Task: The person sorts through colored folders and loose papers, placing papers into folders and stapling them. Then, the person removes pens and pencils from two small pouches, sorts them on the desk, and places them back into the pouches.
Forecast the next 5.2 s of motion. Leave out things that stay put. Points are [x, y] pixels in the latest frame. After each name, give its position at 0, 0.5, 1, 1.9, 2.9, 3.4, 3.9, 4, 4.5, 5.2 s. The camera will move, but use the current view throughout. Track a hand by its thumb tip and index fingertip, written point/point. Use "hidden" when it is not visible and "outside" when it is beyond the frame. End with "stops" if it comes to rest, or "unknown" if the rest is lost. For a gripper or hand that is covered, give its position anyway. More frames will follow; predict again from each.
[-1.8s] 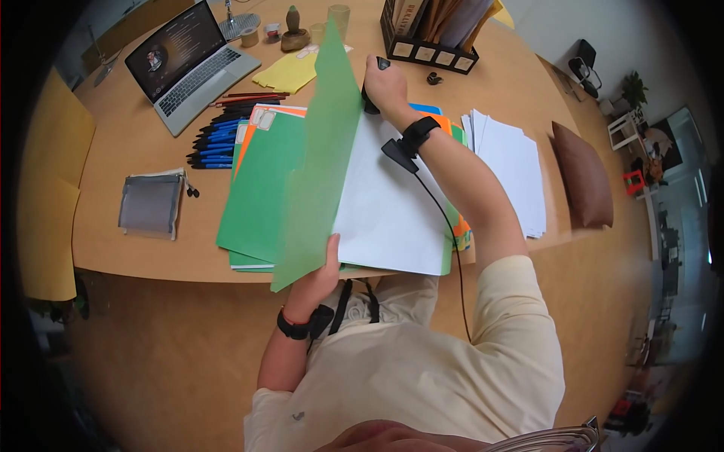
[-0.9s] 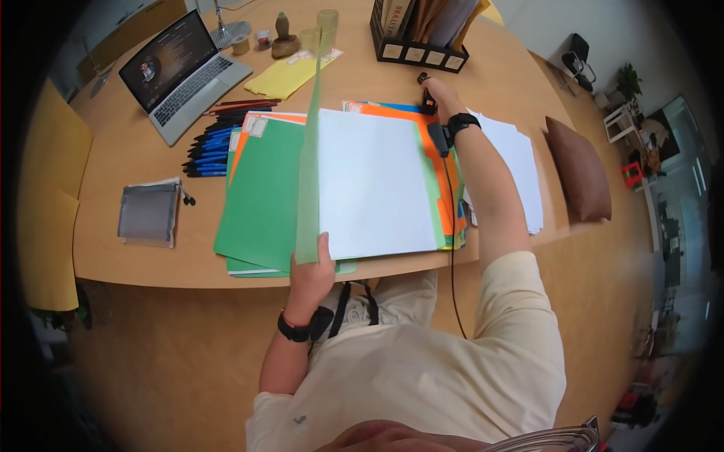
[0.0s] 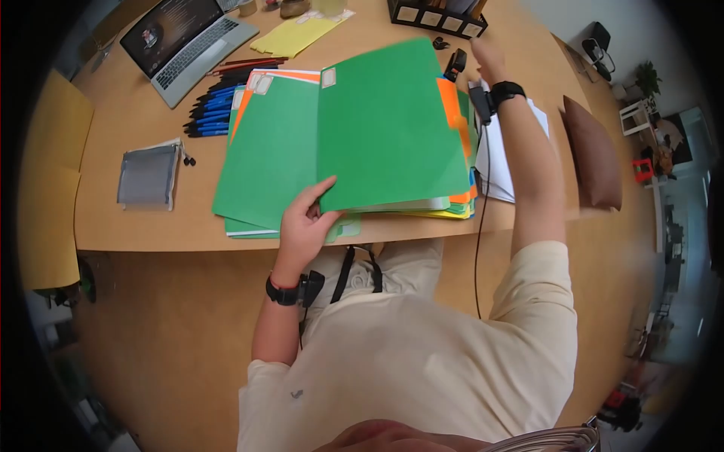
green folder: [390, 130] [383, 136] [355, 142] [382, 152] [275, 167] [282, 159] [282, 159] [283, 158] [286, 156] [290, 152]
left hand: [343, 210]/[333, 175] [346, 208]/[339, 189] [338, 204]/[337, 188] [338, 198]/[336, 187] [201, 209]/[200, 196] [237, 202]/[214, 191] [242, 204]/[222, 199] [243, 205]/[224, 201] [242, 205]/[226, 206] [373, 203]/[353, 175]
right hand: [471, 39]/[474, 44] [370, 12]/[378, 16] [314, 36]/[326, 35] [328, 117]/[328, 95] [354, 237]/[353, 211] [334, 248]/[333, 211] [338, 240]/[338, 213] [338, 239]/[340, 211] [343, 232]/[339, 214] [482, 184]/[495, 170]

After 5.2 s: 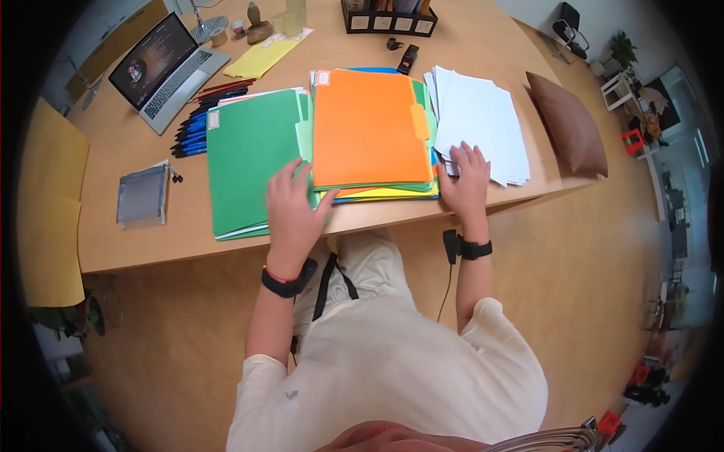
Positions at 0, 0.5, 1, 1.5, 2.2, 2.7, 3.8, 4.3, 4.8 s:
black stapler: [407, 59] [407, 59] [407, 59] [407, 59] [407, 59] [408, 62] [373, 37] [354, 40] [349, 44]
orange folder: [369, 128] [369, 120] [341, 133] [328, 146] [330, 141] [322, 136] [316, 131] stops
white paper sheets: [480, 124] [481, 123] [479, 123] [438, 126] [388, 142] [375, 148] [368, 142] [367, 145] [365, 151]
left hand: [332, 192]/[310, 168] [344, 177]/[333, 165] [310, 184]/[311, 182] [311, 195]/[311, 182] [336, 190]/[327, 180] [317, 186]/[318, 189] [310, 179]/[317, 187] stops
right hand: [444, 165]/[456, 149] [446, 168]/[451, 156] [448, 169]/[450, 159] [420, 175]/[421, 161] [355, 215]/[360, 197] [405, 44]/[412, 45] [374, 14]/[372, 19] [346, 20]/[353, 37] [340, 25]/[346, 46]

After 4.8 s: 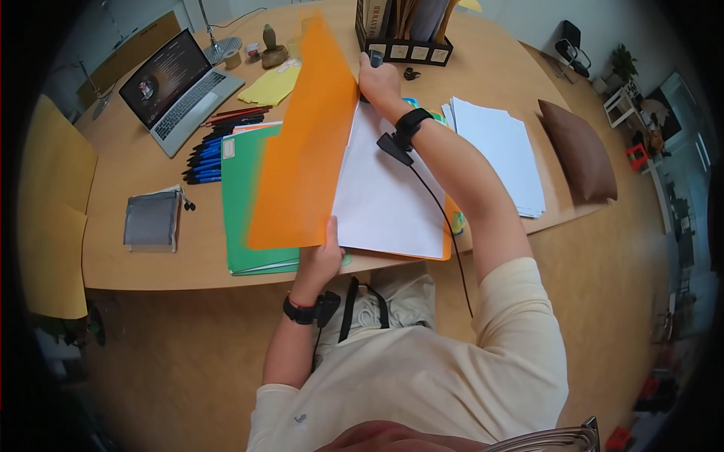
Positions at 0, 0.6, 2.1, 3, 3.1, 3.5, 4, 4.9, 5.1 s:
black stapler: [371, 75] [399, 84] stops
orange folder: [337, 167] [335, 167] [387, 164] [354, 170] [354, 170] [354, 170] [354, 170] [332, 171] [290, 179]
left hand: [333, 218]/[337, 225] [332, 218]/[337, 225] [350, 232]/[344, 196] [355, 240]/[337, 206] [353, 240]/[336, 206] [347, 235]/[334, 204] [346, 233]/[336, 207] [302, 220]/[300, 204] [251, 233]/[253, 219]
right hand: [362, 54]/[366, 76] [395, 76]/[399, 78] [428, 215]/[427, 190] [306, 78]/[318, 72] [305, 74]/[313, 72] [298, 76]/[299, 74] [295, 118]/[310, 113] [411, 178]/[407, 154] [423, 196]/[420, 174]

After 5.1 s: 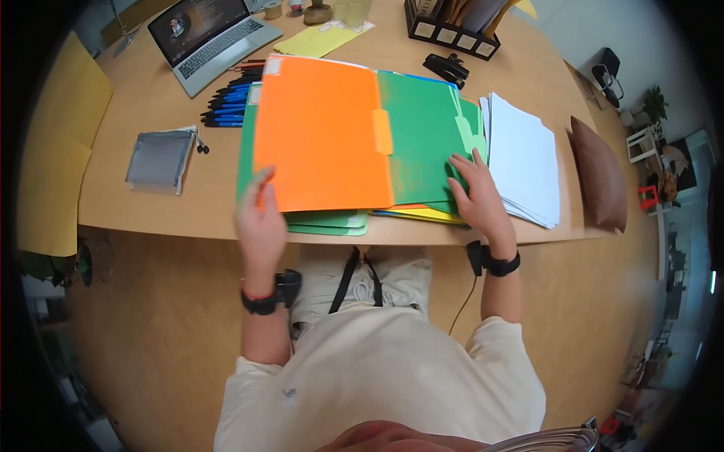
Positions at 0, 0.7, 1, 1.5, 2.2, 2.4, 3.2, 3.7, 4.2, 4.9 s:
orange folder: [321, 136] [301, 145] [272, 203] stops
green folder: [419, 141] [419, 141] [419, 141] [448, 147] [459, 144] [459, 150] [388, 137] [385, 141] [392, 142] [393, 142]
left hand: [268, 185]/[272, 171] [254, 196]/[251, 184] [307, 191]/[294, 169] [396, 219]/[378, 184] [388, 201]/[384, 196] [389, 204]/[389, 200] [350, 183]/[351, 189] [348, 188]/[346, 185] [353, 190]/[351, 184] [355, 191]/[355, 185]
right hand: [451, 182]/[451, 159] [457, 188]/[458, 177] [458, 189]/[459, 180] [469, 187]/[467, 184] [494, 183]/[494, 165] [495, 184]/[495, 166] [468, 187]/[469, 187] [488, 188]/[501, 182] [488, 192]/[499, 184] [511, 199]/[515, 191]

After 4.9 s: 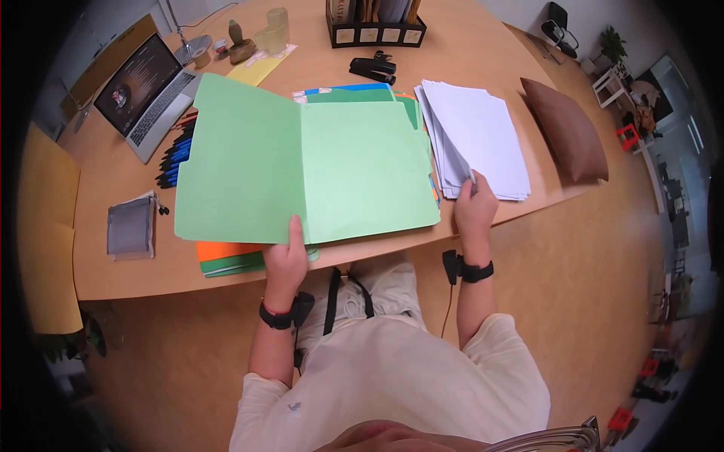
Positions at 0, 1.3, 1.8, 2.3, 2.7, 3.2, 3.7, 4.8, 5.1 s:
black stapler: [373, 70] [373, 70] [373, 70] [359, 65] [355, 48] [310, 62] [311, 70] [374, 67] [372, 67]
green folder: [303, 167] [293, 167] [291, 167] [284, 163] [281, 162] [276, 164] stops
white paper sheets: [473, 138] [353, 166] [343, 153] [346, 167] [342, 169] [337, 174] [335, 184] [338, 166] [338, 165]
right hand: [467, 183]/[470, 173] [335, 238]/[315, 213] [329, 223]/[321, 196] [359, 71]/[362, 65] [344, 44]/[364, 35] [299, 48]/[331, 38] [300, 45]/[319, 53] [378, 66]/[375, 58] [379, 64]/[378, 55]

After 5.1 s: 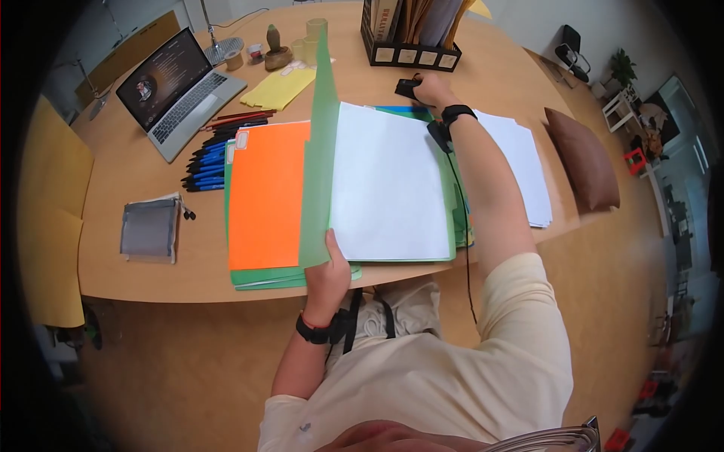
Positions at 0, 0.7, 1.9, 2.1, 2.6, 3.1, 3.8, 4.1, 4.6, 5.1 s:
green folder: [330, 181] [393, 164] [357, 179] [357, 179] [357, 179] [388, 200] [298, 202] [289, 208] [281, 204] [289, 206]
white paper sheets: [389, 186] [407, 241] hidden hidden hidden hidden hidden hidden hidden hidden
left hand: [330, 232]/[329, 224] [353, 242]/[345, 208] [358, 239]/[352, 222] [356, 240]/[351, 222] [356, 239]/[350, 222] [355, 238]/[352, 224] [250, 251]/[253, 240] [237, 253]/[233, 242] [232, 255]/[216, 244] [405, 255]/[393, 232]
right hand: [418, 87]/[415, 77] [434, 226]/[433, 196] [309, 80]/[317, 79] [303, 79]/[310, 73] [305, 70]/[314, 69] [333, 164]/[329, 142] [434, 247]/[435, 219] [432, 251]/[438, 227] [434, 250]/[444, 231] [439, 250]/[449, 233]

